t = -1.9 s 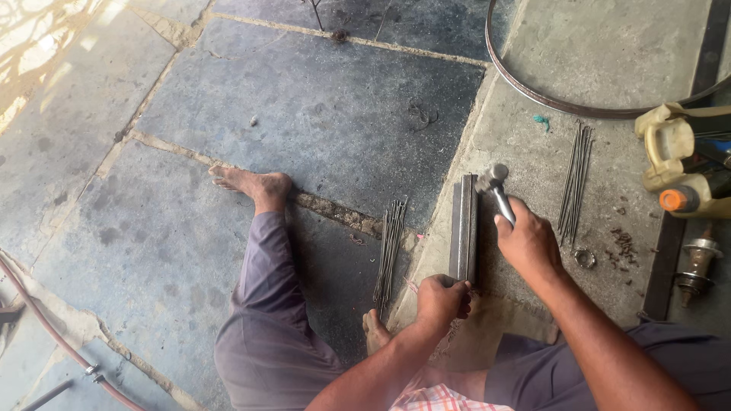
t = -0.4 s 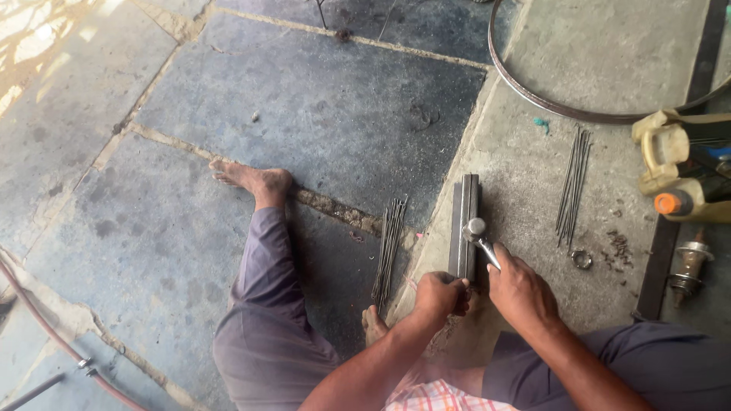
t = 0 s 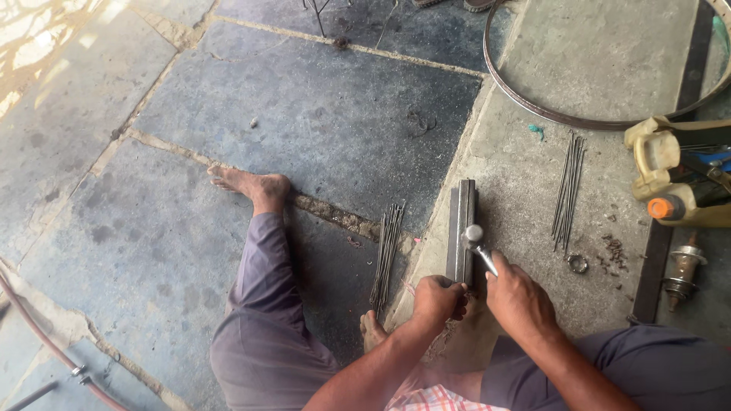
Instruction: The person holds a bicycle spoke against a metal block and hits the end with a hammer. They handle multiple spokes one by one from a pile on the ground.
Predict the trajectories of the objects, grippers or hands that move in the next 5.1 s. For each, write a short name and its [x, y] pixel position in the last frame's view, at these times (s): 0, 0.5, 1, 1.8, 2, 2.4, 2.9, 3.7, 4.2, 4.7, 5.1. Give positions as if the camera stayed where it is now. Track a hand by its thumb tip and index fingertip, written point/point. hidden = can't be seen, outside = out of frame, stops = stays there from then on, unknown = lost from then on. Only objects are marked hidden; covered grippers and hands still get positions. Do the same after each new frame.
steel hammer: [482, 251] [506, 248] [485, 204] [481, 228] [487, 232] [486, 246] [500, 221] [484, 200] [487, 206] [524, 320] [523, 332]
thin metal bicycle spoke: [466, 242] [463, 238] [463, 239] [464, 238] [464, 239] [463, 240] [465, 239] [465, 239] [465, 240] [481, 247] [479, 251]
left hand: [463, 283]/[461, 291] [460, 282]/[461, 291] [461, 283]/[461, 293] [462, 283]/[460, 294] [462, 282]/[460, 293] [461, 283]/[461, 292] [464, 285]/[462, 294] [464, 286]/[464, 294] [465, 287]/[462, 295] [479, 292]/[473, 300] [444, 267]/[458, 278]
right hand: [490, 275]/[499, 250] [501, 263]/[506, 261] [488, 226]/[493, 214] [485, 249]/[492, 227] [488, 255]/[496, 237] [489, 269]/[496, 250] [499, 240]/[504, 227] [487, 221]/[492, 199] [493, 227]/[497, 208] [497, 245]/[506, 246] [487, 257]/[477, 245]

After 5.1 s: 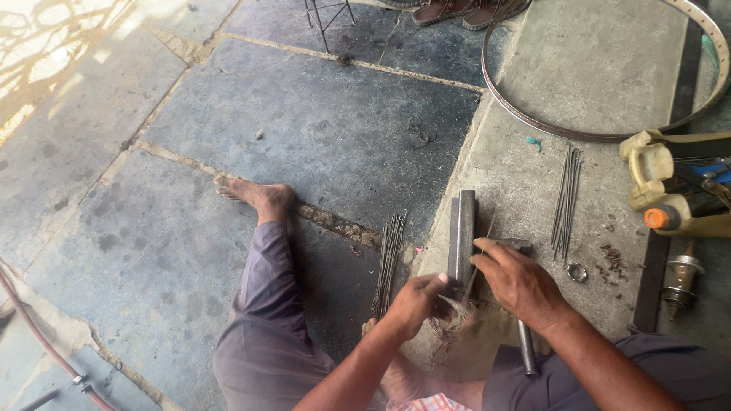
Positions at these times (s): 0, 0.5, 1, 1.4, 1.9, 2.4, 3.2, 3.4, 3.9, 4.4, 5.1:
steel hammer: [525, 340] [525, 340] [511, 264] [493, 213] [483, 220] [487, 237] [489, 308] stops
thin metal bicycle spoke: [480, 260] [463, 271] [466, 253] [466, 253] [466, 253] [466, 252] [498, 289] [523, 258] [566, 205] hidden hidden
left hand: [446, 276]/[459, 287] [466, 312]/[465, 320] [464, 303]/[466, 304] [464, 306]/[467, 305] [464, 305]/[467, 307] [465, 302]/[467, 304] [464, 335]/[466, 338] [403, 277]/[425, 301] [375, 271]/[371, 270] [371, 270]/[371, 268] [385, 259]/[382, 257]
right hand: [488, 266]/[478, 255] [481, 252]/[467, 237] [498, 269]/[499, 276] [494, 238]/[504, 224] [490, 241]/[499, 220] [497, 266]/[504, 246] [510, 289]/[491, 267] [543, 250]/[541, 244] [554, 212]/[577, 205] [527, 245]/[541, 239] [486, 268]/[495, 250]

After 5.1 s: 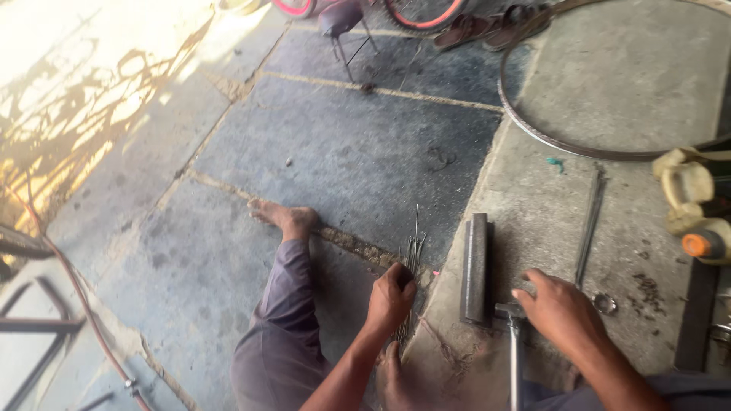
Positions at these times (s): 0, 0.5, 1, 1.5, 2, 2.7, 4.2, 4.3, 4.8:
steel hammer: [514, 340] [514, 340] [514, 340] [514, 340] [549, 347] [531, 291] [561, 352] [573, 380] [573, 380]
thin metal bicycle spoke: [416, 249] [419, 258] [457, 312] [505, 286] [513, 283] [503, 287] [518, 301] [535, 297] [521, 303]
left hand: [410, 283]/[407, 281] [420, 285]/[421, 280] [459, 316]/[457, 315] [499, 360]/[506, 365] [511, 353]/[517, 358] [505, 344]/[513, 347] [518, 356]/[523, 357] [528, 360]/[531, 360] [514, 369]/[521, 371]
right hand: [521, 296]/[531, 277] [483, 289]/[490, 276] [465, 287]/[467, 282] [502, 282]/[501, 284] [536, 349]/[545, 361] [538, 311]/[541, 287] [559, 309]/[563, 302] [538, 318]/[532, 308] [529, 314]/[515, 306]

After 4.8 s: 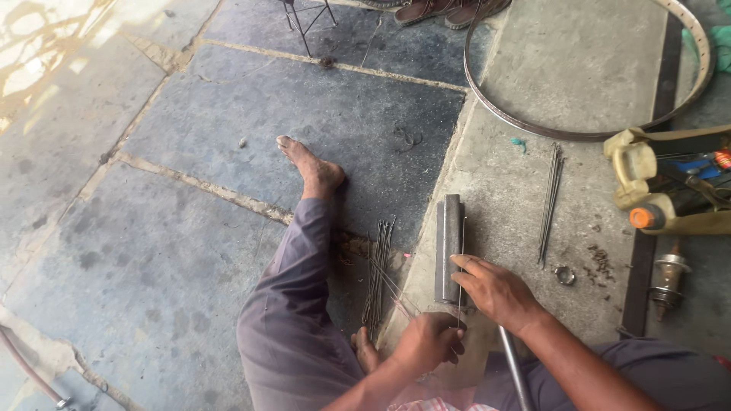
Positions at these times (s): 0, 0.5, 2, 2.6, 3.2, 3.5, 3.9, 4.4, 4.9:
steel hammer: [506, 338] [494, 312] [467, 238] [462, 243] [461, 242] [487, 245] [486, 240] [472, 241] [469, 240]
thin metal bicycle spoke: [461, 272] [445, 265] [424, 254] stops
left hand: [455, 332]/[463, 334] [436, 318]/[443, 324] [386, 285]/[387, 288] [385, 286]/[387, 287] [385, 285]/[385, 288] [389, 291]/[389, 293] [386, 293]/[386, 295] [382, 290]/[382, 293] [385, 292]/[381, 292]
right hand: [468, 281]/[456, 275] [485, 296]/[504, 301] [470, 253]/[476, 232] [472, 256]/[478, 234] [472, 256]/[476, 236] [484, 258]/[490, 252] [484, 257]/[490, 248] [475, 257]/[480, 238] [473, 254]/[478, 236]

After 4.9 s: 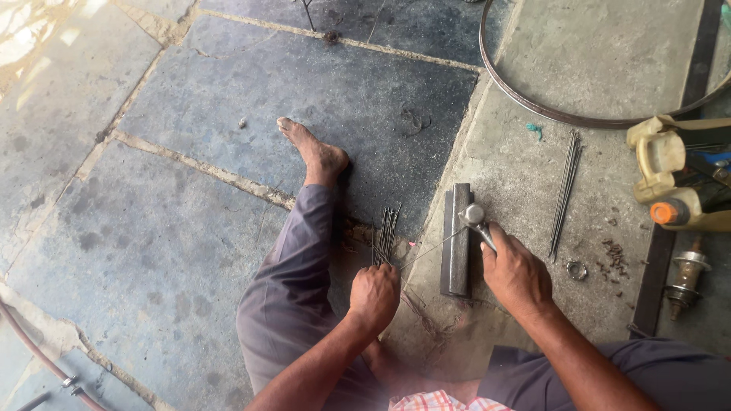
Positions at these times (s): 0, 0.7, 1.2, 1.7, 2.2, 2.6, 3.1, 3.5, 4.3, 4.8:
steel hammer: [482, 232] [484, 229] [480, 236] [505, 241] [495, 220] [483, 223] [485, 219] [481, 222] [504, 236] [482, 226]
thin metal bicycle spoke: [433, 247] [434, 246] [434, 250] [462, 249] stops
left hand: [391, 282]/[388, 282] [391, 282]/[388, 282] [392, 289]/[389, 287] [459, 304]/[460, 304] [461, 300]/[465, 300] [462, 302]/[467, 304] stops
right hand: [486, 246]/[492, 227] [486, 243]/[494, 222] [490, 249]/[495, 231] [498, 254]/[506, 253] [489, 235]/[497, 221] [487, 235]/[491, 220] [491, 237]/[498, 218] [484, 237]/[491, 220] [501, 252]/[508, 247] [490, 242]/[497, 226]

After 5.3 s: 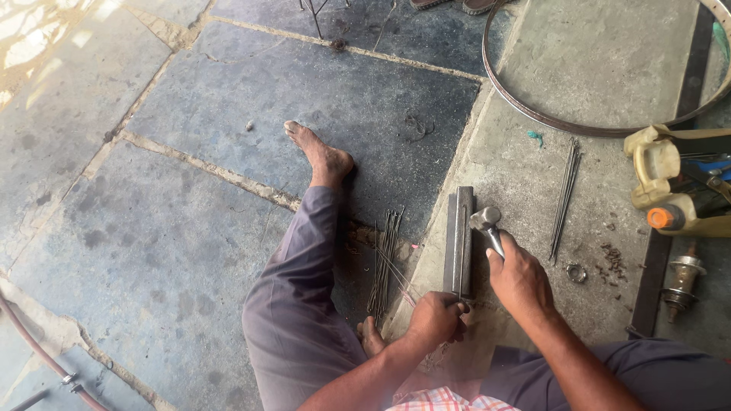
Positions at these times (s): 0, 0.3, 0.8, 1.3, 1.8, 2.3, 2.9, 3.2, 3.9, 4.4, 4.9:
steel hammer: [493, 236] [482, 248] [498, 245] [492, 230] [504, 293] [500, 314] [500, 314] [500, 314] [500, 314] [500, 314] [498, 299]
thin metal bicycle spoke: [463, 253] [464, 255] [463, 250] [464, 253] [463, 251] [505, 232] [549, 213] [555, 208] stops
thin metal bicycle spoke: hidden hidden hidden hidden hidden hidden [384, 271] [389, 269] [447, 287] [463, 287] [443, 248]
left hand: [462, 304]/[465, 311] [462, 304]/[465, 312] [460, 302]/[465, 304] [460, 305]/[463, 307] [465, 303]/[470, 305] [459, 299]/[458, 305] [399, 282]/[392, 302] [402, 278]/[398, 289] [426, 293]/[431, 290] [433, 312]/[438, 314] [413, 269]/[423, 264]
right hand: [491, 253]/[500, 241] [485, 261]/[492, 244] [496, 262]/[503, 254] [490, 244]/[498, 231] [494, 285]/[492, 292] [530, 249]/[536, 249] [544, 231]/[564, 221] [539, 240]/[554, 231] [476, 290]/[469, 285] [487, 275]/[478, 272] [483, 303]/[492, 312]

